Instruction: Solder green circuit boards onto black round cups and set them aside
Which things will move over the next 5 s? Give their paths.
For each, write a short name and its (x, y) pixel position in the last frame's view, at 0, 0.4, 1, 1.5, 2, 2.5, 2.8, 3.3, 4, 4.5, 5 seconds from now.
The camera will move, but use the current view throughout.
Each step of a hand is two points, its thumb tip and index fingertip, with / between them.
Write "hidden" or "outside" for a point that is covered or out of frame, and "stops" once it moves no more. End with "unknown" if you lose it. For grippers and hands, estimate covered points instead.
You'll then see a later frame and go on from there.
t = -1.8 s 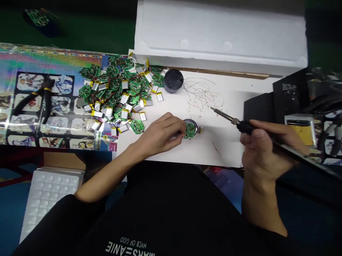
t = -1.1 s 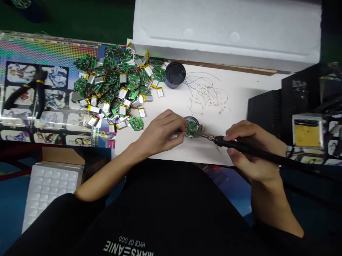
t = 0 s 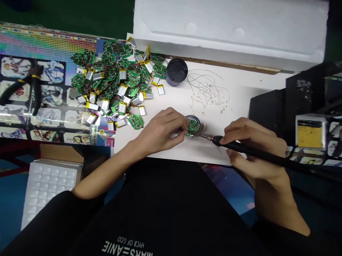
black soldering iron: (229, 144) (228, 142) (251, 140) (223, 128) (218, 125) (232, 127) (248, 147) (223, 166) (229, 131) (227, 163) (220, 159)
black round cup with green circuit board: (192, 126) (192, 125) (193, 125) (194, 126) (197, 124) (196, 126) (197, 126) (197, 127) (197, 125) (199, 124) (201, 123)
left hand: (185, 130)/(185, 133) (185, 130)/(185, 134) (185, 130)/(186, 133) (186, 131)/(186, 133) (189, 134)/(189, 133) (189, 134)/(190, 134) (189, 134)/(191, 134) (189, 134)/(190, 134) (192, 131)/(191, 131) stops
right hand: (226, 147)/(222, 145) (225, 145)/(223, 142) (250, 140)/(256, 133) (195, 142)/(201, 131) (194, 136)/(196, 130) (210, 139)/(212, 129) (240, 158)/(253, 147) (216, 166)/(227, 160) (214, 138)/(214, 128) (223, 163)/(230, 157) (214, 160)/(221, 155)

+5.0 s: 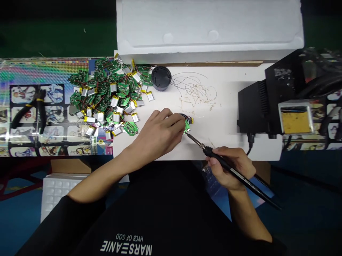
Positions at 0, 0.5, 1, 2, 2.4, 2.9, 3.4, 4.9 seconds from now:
black soldering iron: (213, 155) (211, 155) (211, 156) (227, 121) (223, 119) (224, 120) (234, 123) (236, 111)
black round cup with green circuit board: (185, 123) (186, 122) (186, 123) (187, 120) (180, 116) (39, 6) hidden hidden
black round cup: (161, 78) (161, 78) (161, 78) (161, 78) (161, 78) (161, 78) (161, 78) (186, 115)
green circuit board: hidden hidden hidden hidden hidden (144, 77) (146, 79) (183, 111)
left hand: (182, 129)/(181, 130) (183, 129)/(181, 130) (183, 129)/(181, 130) (182, 135)/(181, 123) (174, 129)/(171, 119) (78, 35)/(62, 27) (140, 74)/(143, 63) (201, 113)/(186, 106)
right hand: (208, 157)/(213, 151) (207, 156)/(211, 153) (208, 159)/(211, 154) (224, 126)/(228, 117) (219, 126)/(225, 115) (218, 127)/(224, 117) (221, 128)/(218, 119) (186, 125)/(211, 113)

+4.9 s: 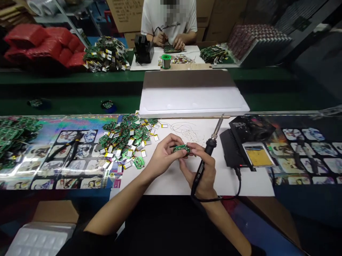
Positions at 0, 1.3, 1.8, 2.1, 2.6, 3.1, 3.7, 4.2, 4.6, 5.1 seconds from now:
black soldering iron: (209, 149) (192, 156) (186, 158) (193, 150) (191, 149) (192, 152) (210, 158) (203, 172) (202, 172) (200, 171)
black round cup: (181, 151) (179, 158) stops
green circuit board: (181, 149) (182, 162) (179, 167) (180, 166) (180, 166) (180, 166) (182, 163) stops
left hand: (189, 150)/(181, 146) (175, 160)/(176, 160) (175, 159)/(174, 160) (176, 161)/(176, 162) (177, 164)/(176, 163) (177, 163)/(175, 163) (174, 164)/(174, 167) stops
right hand: (181, 159)/(193, 150) (183, 168)/(181, 158) (176, 171)/(176, 161) (183, 162)/(181, 155) (179, 161)/(181, 155) (179, 163)/(182, 157) (210, 162)/(211, 155) (200, 171)/(201, 167) (201, 176)/(197, 173) (200, 174)/(194, 172)

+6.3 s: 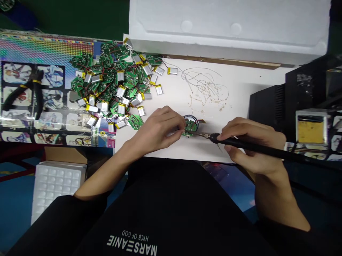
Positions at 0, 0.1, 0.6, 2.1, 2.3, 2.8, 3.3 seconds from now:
black soldering iron: (224, 140) (225, 140) (257, 130) (220, 163) (217, 161) stops
right hand: (222, 143)/(218, 142) (222, 143)/(218, 142) (251, 139)/(258, 124) (213, 161)/(220, 160) (212, 160)/(217, 159) stops

